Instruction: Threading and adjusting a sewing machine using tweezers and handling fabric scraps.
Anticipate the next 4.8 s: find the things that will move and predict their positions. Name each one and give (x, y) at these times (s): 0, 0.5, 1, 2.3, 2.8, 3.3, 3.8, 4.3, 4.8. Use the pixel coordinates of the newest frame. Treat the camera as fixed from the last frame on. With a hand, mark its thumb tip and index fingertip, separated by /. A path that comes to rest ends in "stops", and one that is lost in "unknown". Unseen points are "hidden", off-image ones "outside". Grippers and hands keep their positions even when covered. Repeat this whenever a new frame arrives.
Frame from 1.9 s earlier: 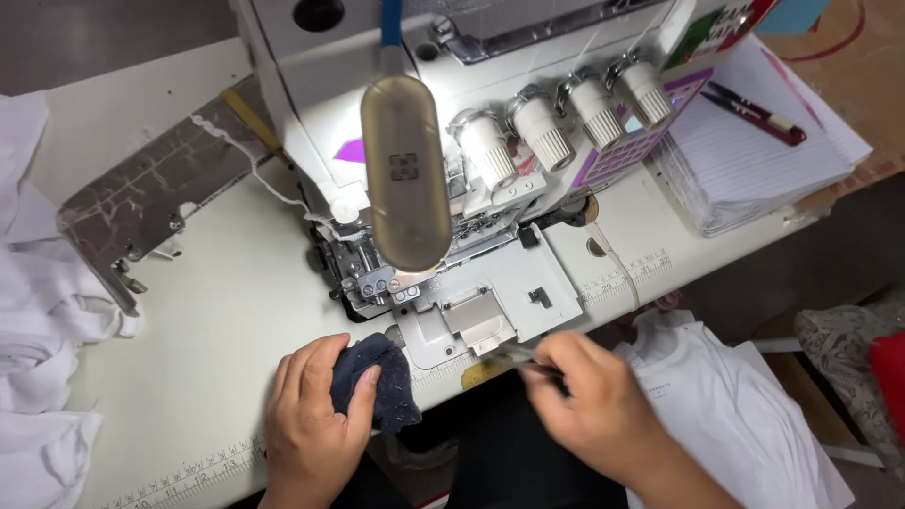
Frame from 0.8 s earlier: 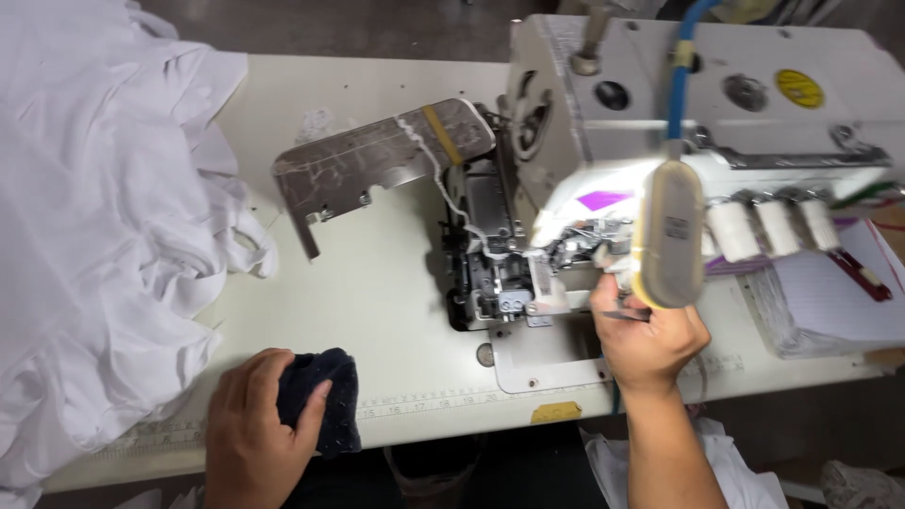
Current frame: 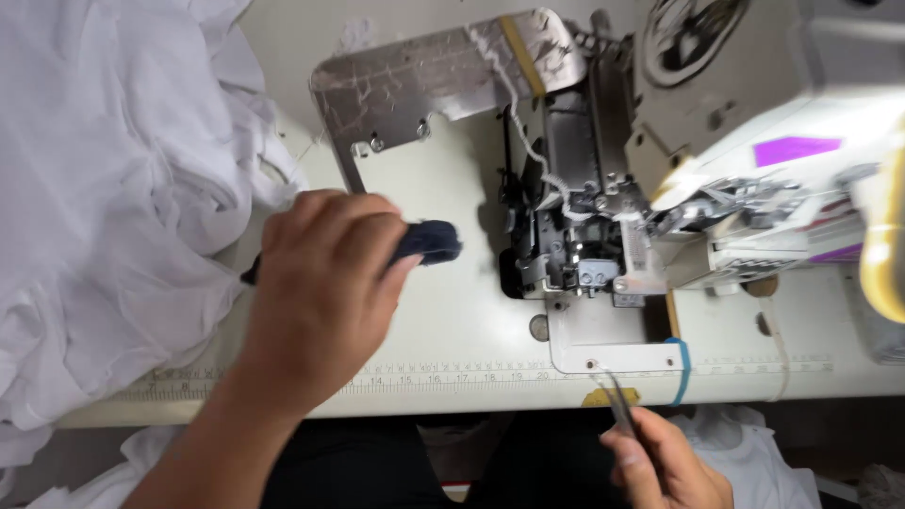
dark navy fabric scrap: (419, 243) (317, 352) (420, 387) (423, 161) (397, 178) (351, 187) (523, 120) (523, 130) (457, 161)
metal tweezers: (622, 413) (844, 395) hidden hidden hidden hidden hidden hidden hidden
left hand: (417, 257)/(403, 242) (287, 344)/(307, 319) (394, 365)/(381, 335) (358, 182)/(358, 72) (347, 199)/(358, 82) (344, 183)/(374, 85) (361, 229)/(369, 95) (368, 227)/(370, 93) (363, 212)/(371, 90)
right hand: (627, 436)/(630, 404) (826, 395)/(839, 380) unknown

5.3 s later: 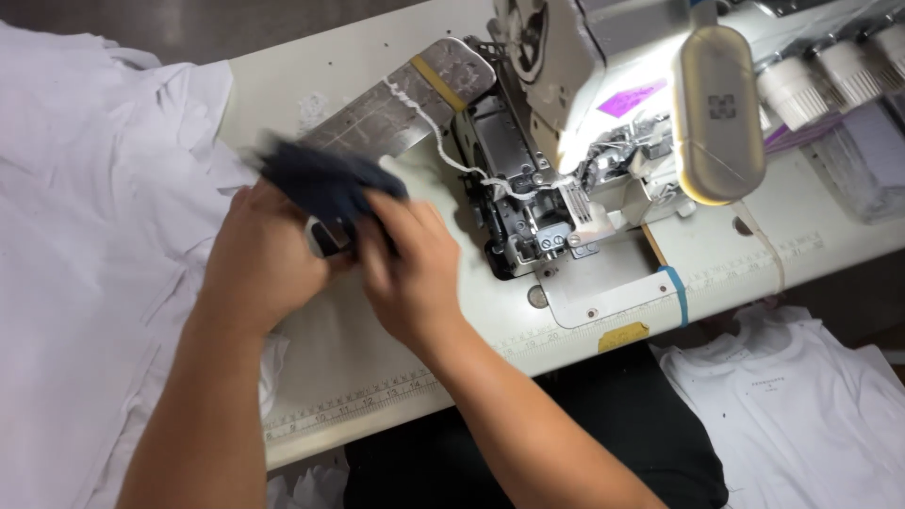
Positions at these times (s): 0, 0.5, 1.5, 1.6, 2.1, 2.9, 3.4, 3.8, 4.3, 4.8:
dark navy fabric scrap: (328, 181) (359, 251) (354, 281) (347, 271) (349, 263) (370, 259) (358, 267) (364, 289) (383, 215) (413, 185)
scratched L-shaped metal cloth plate: (389, 113) (385, 121) (380, 132) (378, 125) (384, 125) (376, 136) (377, 146) (383, 137) (377, 158) (381, 156)
left hand: (356, 267)/(325, 199) (302, 125)/(304, 130) (294, 151)/(306, 152) (297, 153)/(306, 156) (300, 149)/(310, 155) (299, 144)/(302, 149) (300, 154)/(307, 170) (301, 155)/(297, 177) (317, 166)/(310, 186) (318, 157)/(343, 155)
right hand: (373, 214)/(366, 193) (367, 233)/(362, 230) (342, 239)/(345, 247) (326, 225)/(331, 234) (340, 231)/(333, 230) (370, 206)/(372, 209) (356, 234)/(343, 226) (363, 218)/(362, 199) (393, 193)/(392, 181) (368, 217)/(371, 186)

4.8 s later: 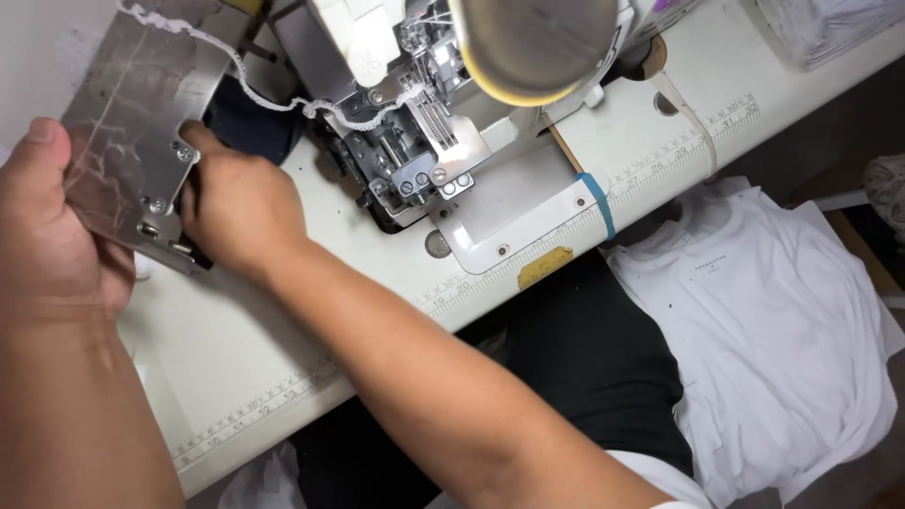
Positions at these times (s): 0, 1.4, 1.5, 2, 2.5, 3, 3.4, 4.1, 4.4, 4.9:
dark navy fabric scrap: (247, 134) (224, 149) (211, 206) (226, 244) (209, 206) (196, 190) (216, 173) (268, 130) (264, 123) (258, 110)
scratched L-shaped metal cloth plate: (149, 106) (150, 93) (141, 87) (154, 91) (149, 87) (139, 104) (114, 79) (66, 80) (40, 79) (65, 76)
left hand: (48, 126)/(106, 113) (48, 112)/(93, 113) (39, 112)/(92, 110) (43, 119)/(87, 121) (45, 118)/(94, 119) (32, 127)/(100, 112) (43, 128)/(89, 131) (24, 130)/(63, 177) (24, 135)/(60, 186) (32, 111)/(76, 162)
right hand: (191, 192)/(187, 148) (194, 215)/(178, 173) (206, 219)/(165, 179) (229, 232)/(227, 218) (208, 228)/(178, 190) (199, 109)/(188, 94) (216, 76)/(157, 60) (286, 90)/(281, 79) (216, 99)/(215, 77) (171, 131)/(194, 113)

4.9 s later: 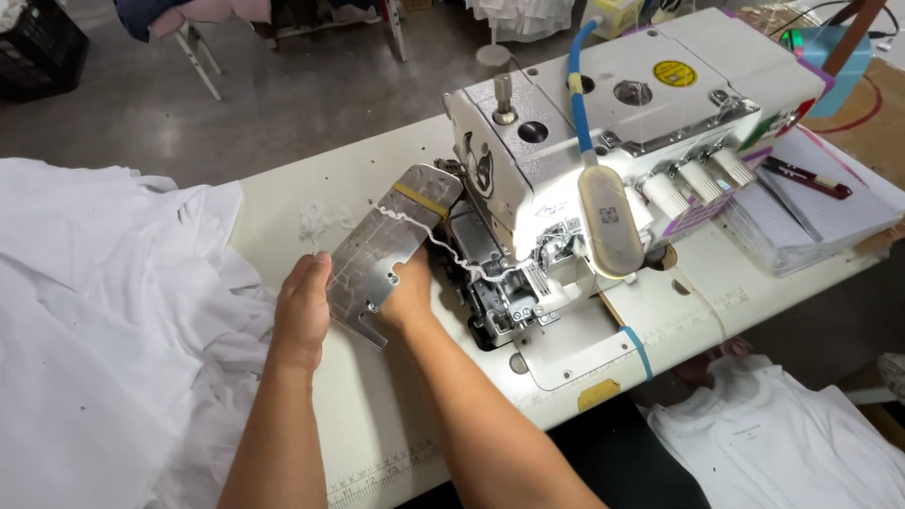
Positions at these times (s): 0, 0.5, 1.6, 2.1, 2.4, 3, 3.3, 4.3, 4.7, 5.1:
dark navy fabric scrap: (411, 262) (411, 254) (416, 265) (419, 265) (422, 261) (405, 268) (409, 321) (409, 336) (412, 334) (411, 287)
metal tweezers: (788, 205) (788, 205) (788, 205) (788, 205) (788, 205) (788, 205) (788, 205) (775, 186) (727, 218) (667, 259)
scratched L-shaped metal cloth plate: (385, 243) (390, 237) (384, 235) (378, 237) (378, 235) (367, 231) (362, 216) stops
left hand: (329, 252)/(335, 279) (324, 246)/(331, 273) (325, 248)/(333, 254) (319, 247)/(319, 265) (324, 241)/(326, 248) (317, 231)/(327, 254) (263, 289)/(289, 300) (405, 350)/(395, 345) (396, 325)/(390, 322) (420, 253)/(422, 257)
right hand: (368, 269)/(380, 260) (396, 259)/(398, 257) (379, 296)/(375, 290) (364, 298)/(362, 303) (365, 306)/(367, 305) (375, 313)/(374, 305) (408, 341)/(407, 323) (798, 196)/(798, 208) unknown

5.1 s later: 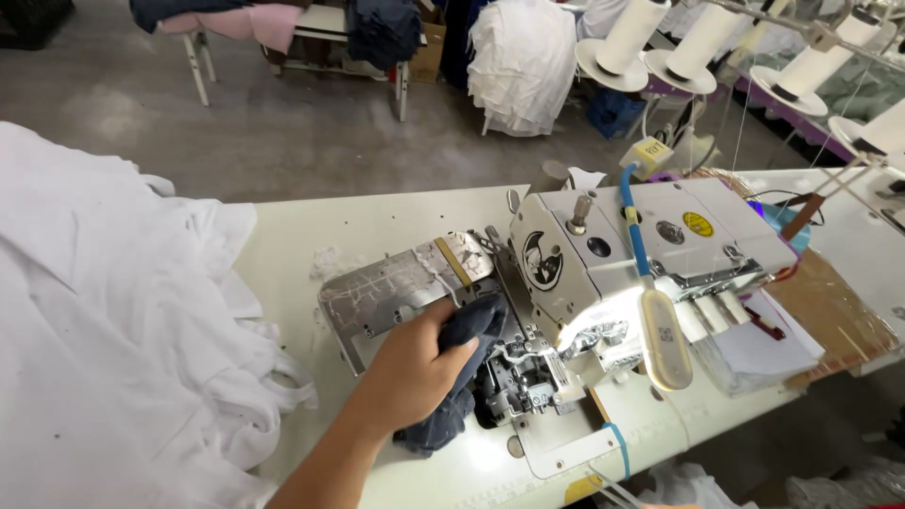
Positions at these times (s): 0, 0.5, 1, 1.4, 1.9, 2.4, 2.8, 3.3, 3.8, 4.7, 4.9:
dark navy fabric scrap: (455, 370) (490, 348) (492, 349) (494, 348) (482, 343) (476, 359) (473, 350) (478, 343) (485, 344) (435, 444) (430, 428)
metal tweezers: (657, 373) (578, 426) (531, 363) (528, 345) (510, 328) (504, 337) (495, 320) (505, 317) (512, 331) (590, 418) (587, 407)
left hand: (473, 340)/(469, 342) (492, 298)/(484, 289) (477, 307)/(467, 288) (470, 321)/(462, 283) (452, 310)/(448, 301) (437, 337)/(440, 330) (436, 316)/(445, 302) (440, 292)/(450, 282) (447, 308)/(461, 291) (402, 471)/(399, 427) (396, 425)/(410, 402)

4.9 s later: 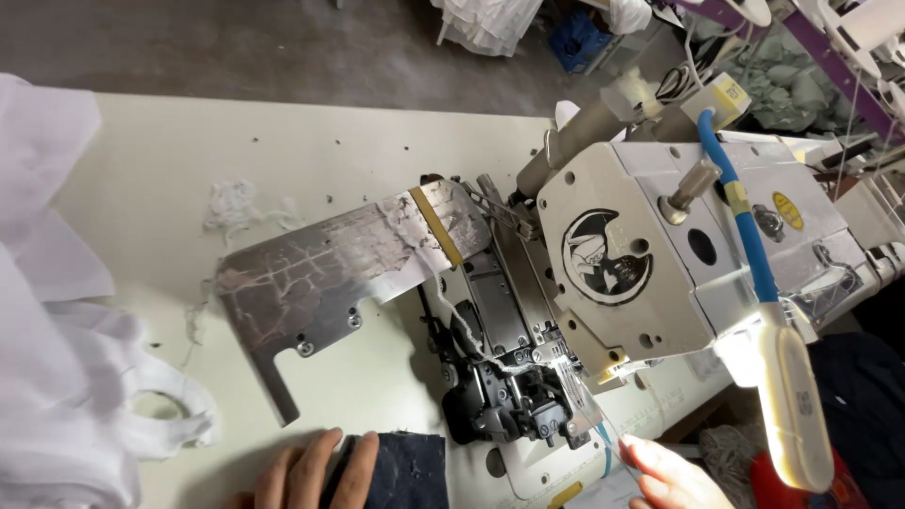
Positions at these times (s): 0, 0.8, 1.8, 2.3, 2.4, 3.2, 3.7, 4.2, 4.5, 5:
metal tweezers: (613, 452) (625, 411) (617, 411) (615, 419) (612, 418) (625, 420) (629, 421) (619, 414) (634, 421) (630, 415)
left hand: (348, 473)/(367, 435) (418, 502)/(372, 434) (418, 502)/(372, 432) (420, 495)/(371, 430) (420, 494)/(371, 430) (417, 497)/(372, 434) (413, 504)/(371, 433) (416, 508)/(375, 438) outside/(373, 439) (410, 503)/(371, 439)

